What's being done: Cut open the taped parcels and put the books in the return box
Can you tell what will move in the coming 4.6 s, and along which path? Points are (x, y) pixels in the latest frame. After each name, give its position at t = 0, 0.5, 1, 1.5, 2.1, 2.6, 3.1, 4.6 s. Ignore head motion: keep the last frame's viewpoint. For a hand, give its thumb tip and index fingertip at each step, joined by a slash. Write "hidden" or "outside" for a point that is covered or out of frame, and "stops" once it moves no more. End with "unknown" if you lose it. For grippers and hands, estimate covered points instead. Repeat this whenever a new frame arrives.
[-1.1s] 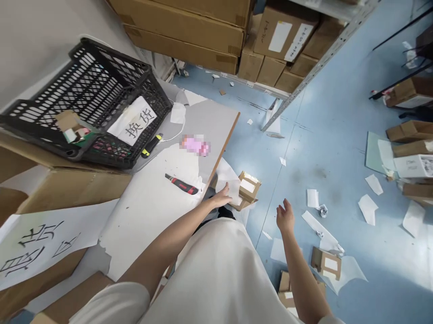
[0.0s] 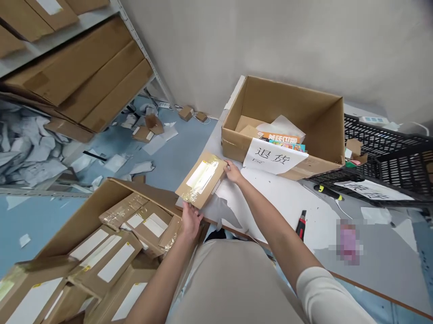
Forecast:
sealed cardboard parcel with yellowish tape: (202, 181) (248, 192) (279, 212) (275, 214) (270, 216) (268, 215) (273, 217) (267, 215)
left hand: (183, 201)/(193, 195) (225, 198)/(221, 189) (258, 210)/(253, 197) (255, 222)/(251, 203) (250, 201)/(248, 204) (244, 230)/(245, 213) (250, 208)/(243, 210) (240, 219)/(242, 208)
right hand: (222, 167)/(222, 161) (275, 210)/(277, 207) (298, 242)/(300, 238) (291, 240)/(294, 228) (299, 223)/(292, 225) (286, 246)/(288, 232) (303, 227)/(298, 232) unknown

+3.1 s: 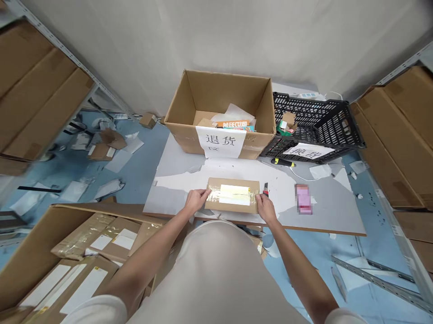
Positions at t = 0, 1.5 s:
left hand: (210, 192)/(207, 197) (207, 207)/(208, 197)

